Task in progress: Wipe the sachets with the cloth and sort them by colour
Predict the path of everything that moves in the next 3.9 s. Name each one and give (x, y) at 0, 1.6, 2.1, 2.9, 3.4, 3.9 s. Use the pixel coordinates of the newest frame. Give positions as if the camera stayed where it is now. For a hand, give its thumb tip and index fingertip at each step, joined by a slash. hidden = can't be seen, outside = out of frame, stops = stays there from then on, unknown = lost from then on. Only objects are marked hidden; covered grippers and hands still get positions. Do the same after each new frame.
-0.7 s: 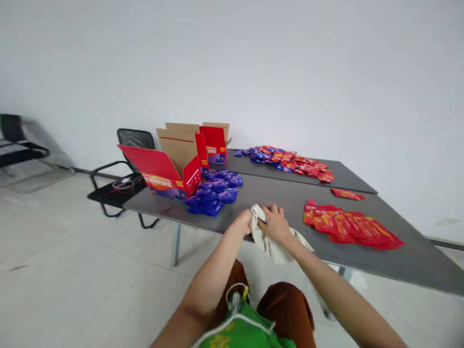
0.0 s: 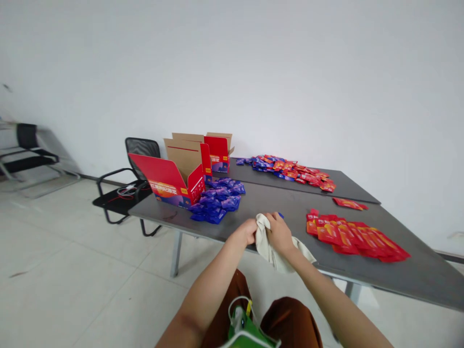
white cloth: (271, 249) (274, 245) (276, 241) (279, 235) (295, 239) (269, 235)
red sachet: hidden hidden hidden (284, 191) (268, 232) (260, 217)
left hand: (272, 227)/(274, 226) (271, 182)/(273, 181) (276, 176)/(281, 173) (274, 182)/(283, 188) (259, 210)/(268, 201) (275, 250)/(272, 248)
right hand: (271, 223)/(264, 216) (290, 229)/(283, 225) unknown

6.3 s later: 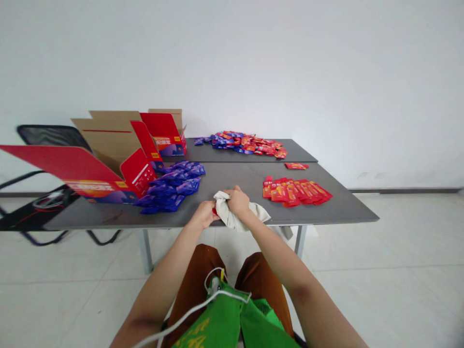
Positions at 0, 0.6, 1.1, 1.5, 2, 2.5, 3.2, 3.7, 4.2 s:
white cloth: (232, 214) (228, 211) (227, 209) (216, 220) (222, 221) (228, 222) (226, 212) (227, 205) (227, 198)
red sachet: (215, 209) (213, 204) (211, 207) (216, 164) (243, 179) (261, 189) (259, 185) stops
left hand: (221, 205)/(223, 203) (217, 201)/(221, 198) (213, 203)/(218, 199) (204, 168)/(206, 165) unknown

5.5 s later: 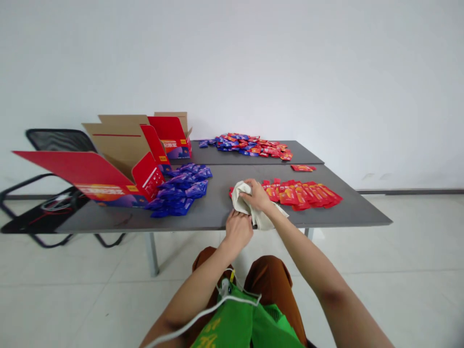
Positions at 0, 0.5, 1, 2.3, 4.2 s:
white cloth: (245, 201) (237, 202) (231, 199) (255, 222) (245, 218)
red sachet: (231, 193) (237, 211) hidden (231, 199) (214, 195)
left hand: (250, 219)/(249, 219) (246, 219)/(247, 218) (244, 220)/(245, 222) (234, 210)/(227, 201) (209, 219)/(210, 201)
right hand: (243, 197)/(245, 186) (237, 194)/(229, 191) (235, 192)/(227, 191) (263, 212)/(251, 200) (250, 203)/(244, 195)

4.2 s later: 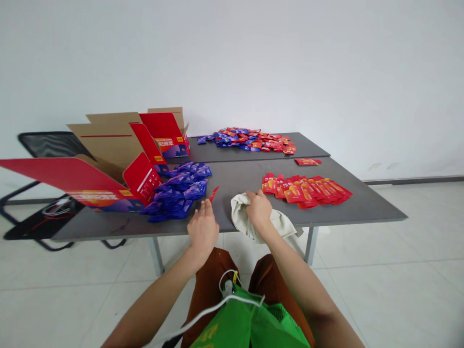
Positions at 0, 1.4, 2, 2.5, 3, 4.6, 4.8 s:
white cloth: (248, 218) (274, 230) (269, 227) (269, 229) (266, 228) (265, 224) (252, 230)
red sachet: (213, 195) (275, 168) (264, 185) (276, 185) (283, 183) hidden hidden
red sachet: (307, 161) (307, 161) (307, 161) (307, 161) (307, 161) (269, 154) (234, 187)
left hand: (209, 221)/(210, 202) (268, 164)/(263, 159) (264, 182)/(258, 184) (276, 184)/(271, 184) (281, 185)/(280, 190) (262, 151)/(260, 151) (227, 195)/(226, 192)
right hand: (253, 203)/(246, 194) (249, 207)/(247, 203) (253, 207)/(250, 204) (253, 208)/(249, 204) (254, 210)/(248, 204) (254, 206)/(249, 202) (259, 211)/(255, 209)

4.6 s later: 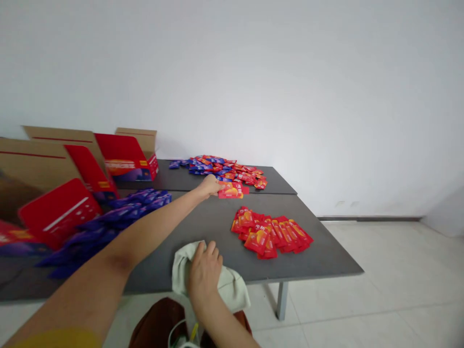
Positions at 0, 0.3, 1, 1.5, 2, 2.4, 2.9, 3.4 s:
white cloth: (215, 278) (191, 292) (189, 269) (180, 278) (197, 262) (186, 270) (199, 251) (189, 256)
red sachet: (232, 190) (179, 231) (151, 282) (152, 278) (152, 275) (157, 264) (161, 259) (158, 266)
left hand: (225, 186)/(223, 186) (171, 239)/(171, 235) (166, 269)/(164, 263) (161, 269)/(164, 264) (155, 270)/(159, 260) (173, 298)/(179, 268) (166, 289)/(176, 270) (170, 289)/(172, 273)
right hand: (205, 253)/(202, 246) (204, 264)/(201, 260) (187, 250)/(189, 240) (176, 255)/(174, 253) (207, 237)/(203, 232) (189, 246)/(176, 236) (187, 240)/(184, 233) (171, 243)/(170, 240)

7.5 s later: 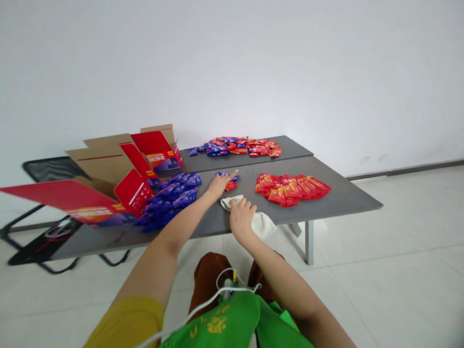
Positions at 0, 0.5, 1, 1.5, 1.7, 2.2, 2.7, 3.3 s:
white cloth: (254, 218) (239, 216) (250, 221) (234, 226) (247, 221) (242, 213) (241, 211) (229, 227)
blue sachet: (221, 176) (223, 215) (219, 220) (217, 226) (219, 221) (220, 217) (206, 210) (207, 226)
red sachet: (231, 186) (214, 193) stops
blue sachet: (234, 178) (223, 180) stops
left hand: (224, 183)/(236, 172) (212, 226)/(214, 221) (214, 231)/(215, 233) (212, 229)/(216, 232) (213, 229)/(216, 231) (209, 223)/(210, 223) (202, 221)/(197, 222) (206, 224)/(203, 224)
right hand: (237, 207)/(235, 205) (239, 203)/(235, 198) (233, 206)/(231, 204) (230, 219)/(226, 215) (234, 214)/(229, 212) (241, 201)/(232, 195) (247, 200)/(238, 186) (219, 217)/(212, 211)

